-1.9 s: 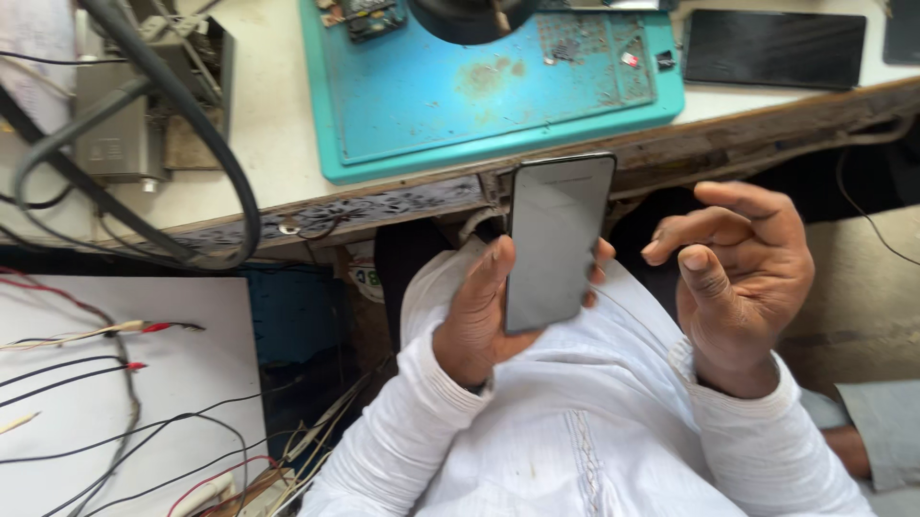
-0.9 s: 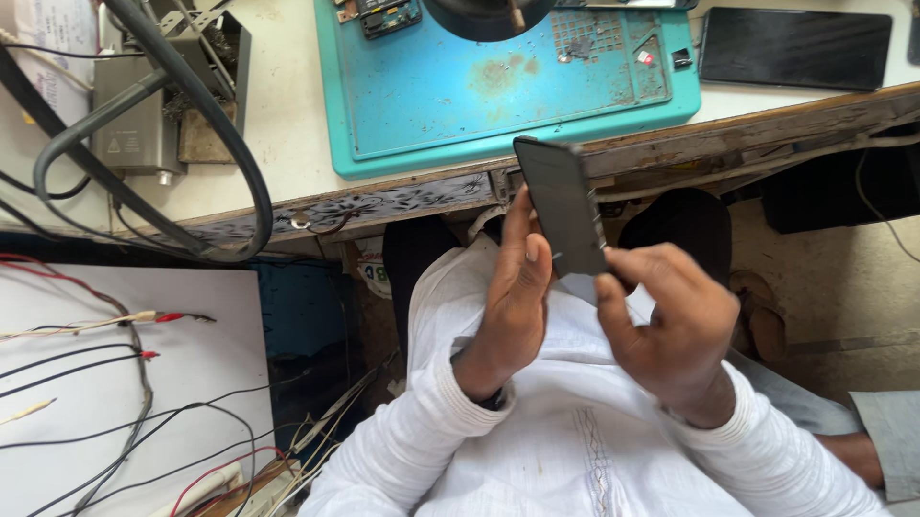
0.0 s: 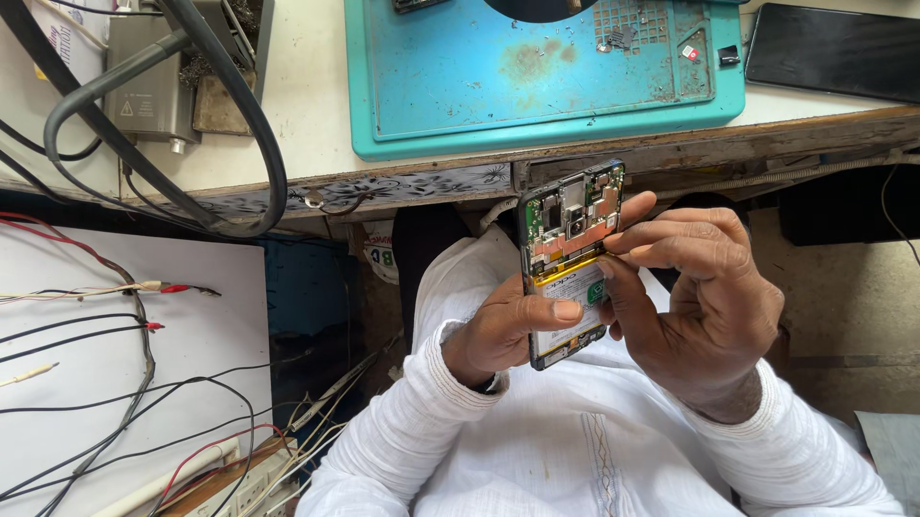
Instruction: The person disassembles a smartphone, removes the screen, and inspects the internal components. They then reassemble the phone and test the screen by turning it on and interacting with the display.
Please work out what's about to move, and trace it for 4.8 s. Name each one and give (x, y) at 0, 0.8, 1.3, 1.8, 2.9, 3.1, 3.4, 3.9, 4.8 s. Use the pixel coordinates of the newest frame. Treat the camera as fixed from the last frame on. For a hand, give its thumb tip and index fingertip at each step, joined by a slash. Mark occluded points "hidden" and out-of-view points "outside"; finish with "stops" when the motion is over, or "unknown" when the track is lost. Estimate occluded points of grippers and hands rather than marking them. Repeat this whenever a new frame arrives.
Oppo smartphone with back cover removed: (569, 264) (571, 266) (573, 267) (571, 265) (581, 253) (587, 256) (578, 264) (557, 239) (551, 260)
left hand: (565, 308)/(611, 214) (567, 317)/(617, 239) (570, 323)/(620, 237) (569, 318)/(621, 235) (561, 296)/(623, 251) (564, 302)/(628, 250) (560, 305)/(623, 258) (510, 222)/(575, 176) (553, 237)/(546, 221)
right hand: (603, 255)/(643, 248) (607, 253)/(657, 236) (612, 251)/(666, 241) (610, 248)/(665, 244) (618, 238)/(619, 212) (623, 242)/(624, 214) (621, 253)/(620, 229) (563, 341)/(595, 264) (669, 297)/(691, 193)

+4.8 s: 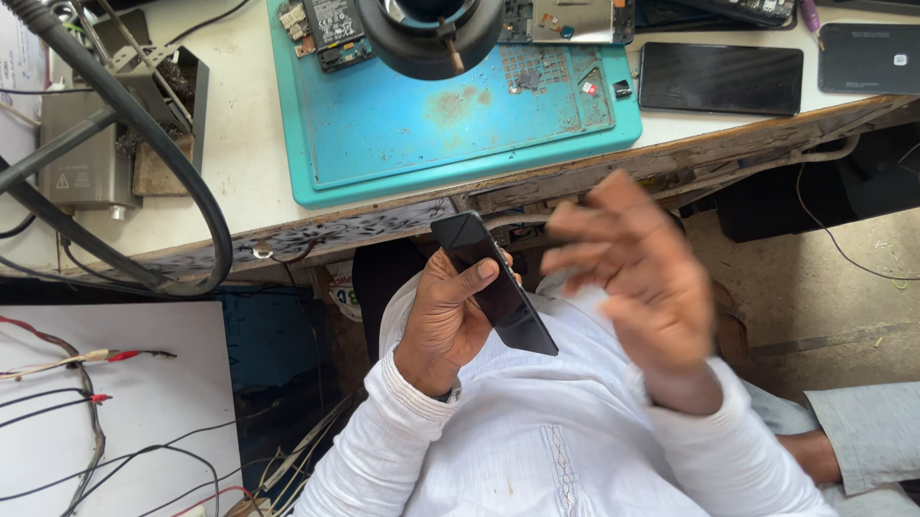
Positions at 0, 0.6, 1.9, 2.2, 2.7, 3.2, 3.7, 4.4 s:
left hand: (493, 263)/(486, 250) (492, 273)/(487, 255) (510, 294)/(499, 265) (507, 292)/(495, 261) stops
right hand: (586, 307)/(593, 214) (527, 289)/(526, 286) (534, 296)/(534, 294) (535, 295)/(533, 290) stops

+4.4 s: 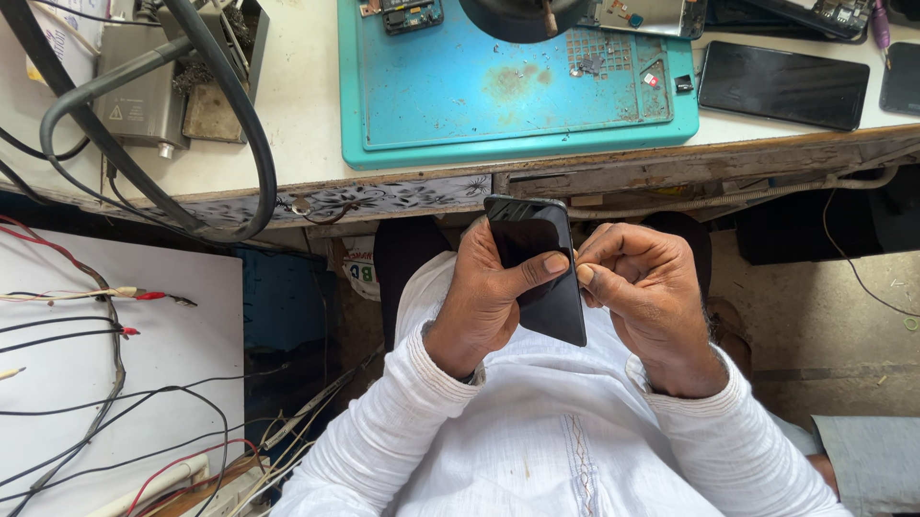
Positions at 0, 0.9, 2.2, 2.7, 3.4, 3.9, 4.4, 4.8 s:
Oppo smartphone with back cover removed: (538, 269) (541, 269) (604, 227) (537, 177) (518, 171) (496, 167) (477, 228) (491, 225)
left hand: (559, 263)/(550, 236) (565, 265)/(555, 241) (579, 283)/(593, 248) (538, 234)/(537, 209) (529, 231)/(526, 208) (514, 228)/(504, 209) (536, 263)/(525, 265) (548, 265)/(539, 250)
right hand: (584, 274)/(580, 270) (593, 271)/(587, 267) (659, 173)/(652, 195) (572, 272)/(593, 201) (558, 270)/(585, 181) (561, 278)/(603, 187) (572, 278)/(597, 177) (601, 238)/(604, 184)

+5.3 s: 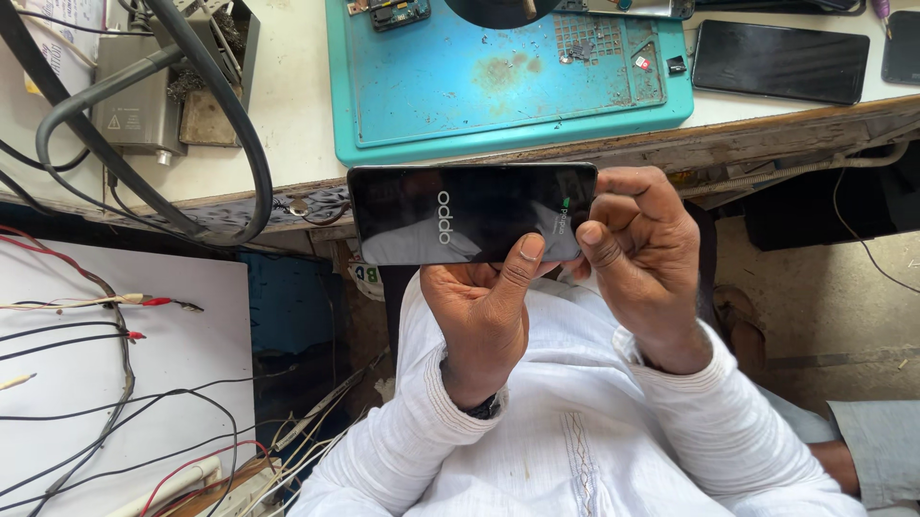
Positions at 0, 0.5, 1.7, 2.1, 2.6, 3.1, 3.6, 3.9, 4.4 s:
Oppo smartphone with back cover removed: (473, 214) (465, 215) (480, 232) (489, 231) (487, 228) (456, 228) (449, 233) (449, 236) (453, 225)
left hand: (533, 244)/(520, 229) (529, 246)/(512, 236) (538, 261)/(526, 246) (546, 267)/(526, 244) (543, 262)/(527, 243) (517, 252)/(506, 245) (516, 258)/(487, 239) (516, 253)/(497, 244) (518, 251)/(505, 243)
right hand: (578, 233)/(590, 178) (575, 264)/(588, 175) (591, 222)/(590, 195) (608, 199)/(600, 202) (611, 204)/(600, 193) (578, 262)/(573, 222) (554, 273)/(547, 268) (557, 272)/(553, 264) (573, 259)/(565, 254)

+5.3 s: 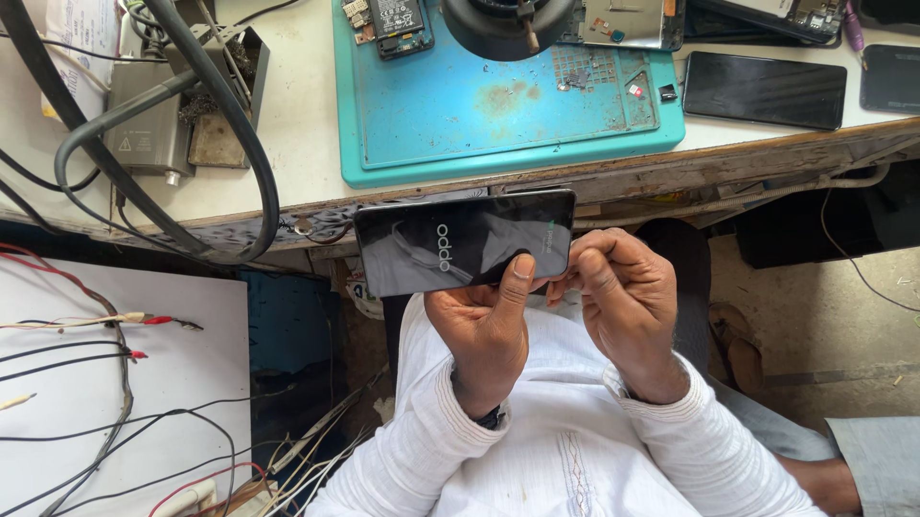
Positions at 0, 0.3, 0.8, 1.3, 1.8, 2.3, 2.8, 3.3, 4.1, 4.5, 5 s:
Oppo smartphone with back cover removed: (466, 241) (476, 237) (514, 250) (543, 271) (531, 284) (544, 300) (539, 294) (540, 296) (535, 268) (516, 299) (521, 308)
left hand: (523, 261)/(501, 250) (537, 261)/(530, 255) (552, 296)/(537, 267) (511, 290)/(529, 280) (503, 298)/(519, 290) (517, 307)/(513, 317) (517, 306)/(510, 286) (506, 314)/(510, 293) (567, 302)/(551, 241) (539, 312)/(541, 271) (541, 323)/(550, 289)
right hand: (586, 262)/(571, 257) (586, 258)/(575, 263) (673, 246)/(633, 242) (574, 310)/(574, 289) (563, 312)/(561, 296) (599, 231)/(585, 219) (594, 257)/(572, 233) (561, 284)/(545, 250) (549, 327)/(565, 294) (563, 333)/(557, 313) (565, 342)/(564, 326)

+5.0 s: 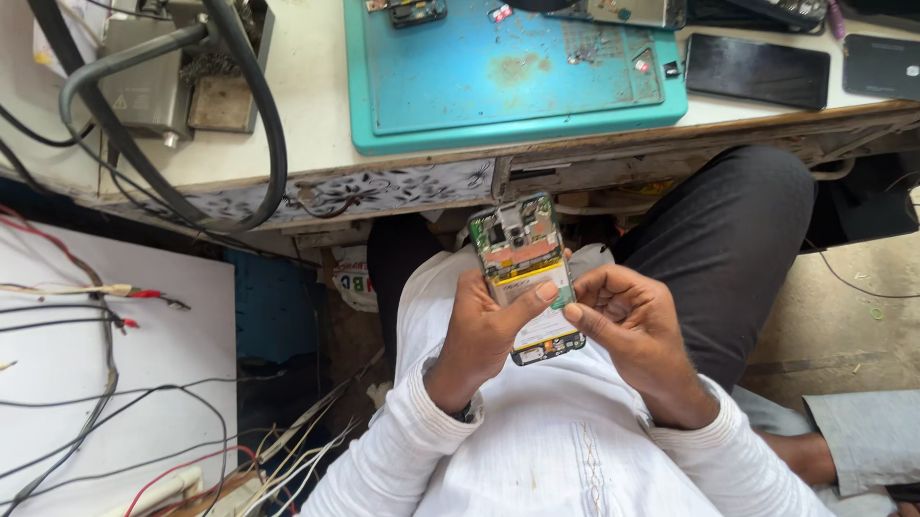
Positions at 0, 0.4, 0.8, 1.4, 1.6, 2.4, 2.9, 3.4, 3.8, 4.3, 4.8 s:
Oppo smartphone with back cover removed: (528, 277) (536, 260) (540, 267) (530, 280) (537, 281) (511, 234) (522, 175) (541, 179) (539, 191) (540, 199) (551, 195)
left hand: (550, 289)/(559, 257) (546, 289)/(558, 261) (546, 299)/(562, 275) (524, 318)/(534, 295) (530, 325)/(540, 289) (511, 230)/(528, 200) (517, 156)/(540, 140) (541, 165)/(558, 149) (540, 179)/(558, 164) (543, 191)/(555, 174) (555, 184)/(566, 167)
right hand: (571, 310)/(570, 296) (581, 291)/(581, 278) (573, 291)/(570, 274) (561, 305)/(560, 294) (563, 307)/(568, 303) (642, 166)/(638, 151) (597, 38)/(604, 21) (610, 45)/(619, 24) (625, 21)/(627, 16) (632, 152)/(631, 164) (622, 170)/(633, 188)

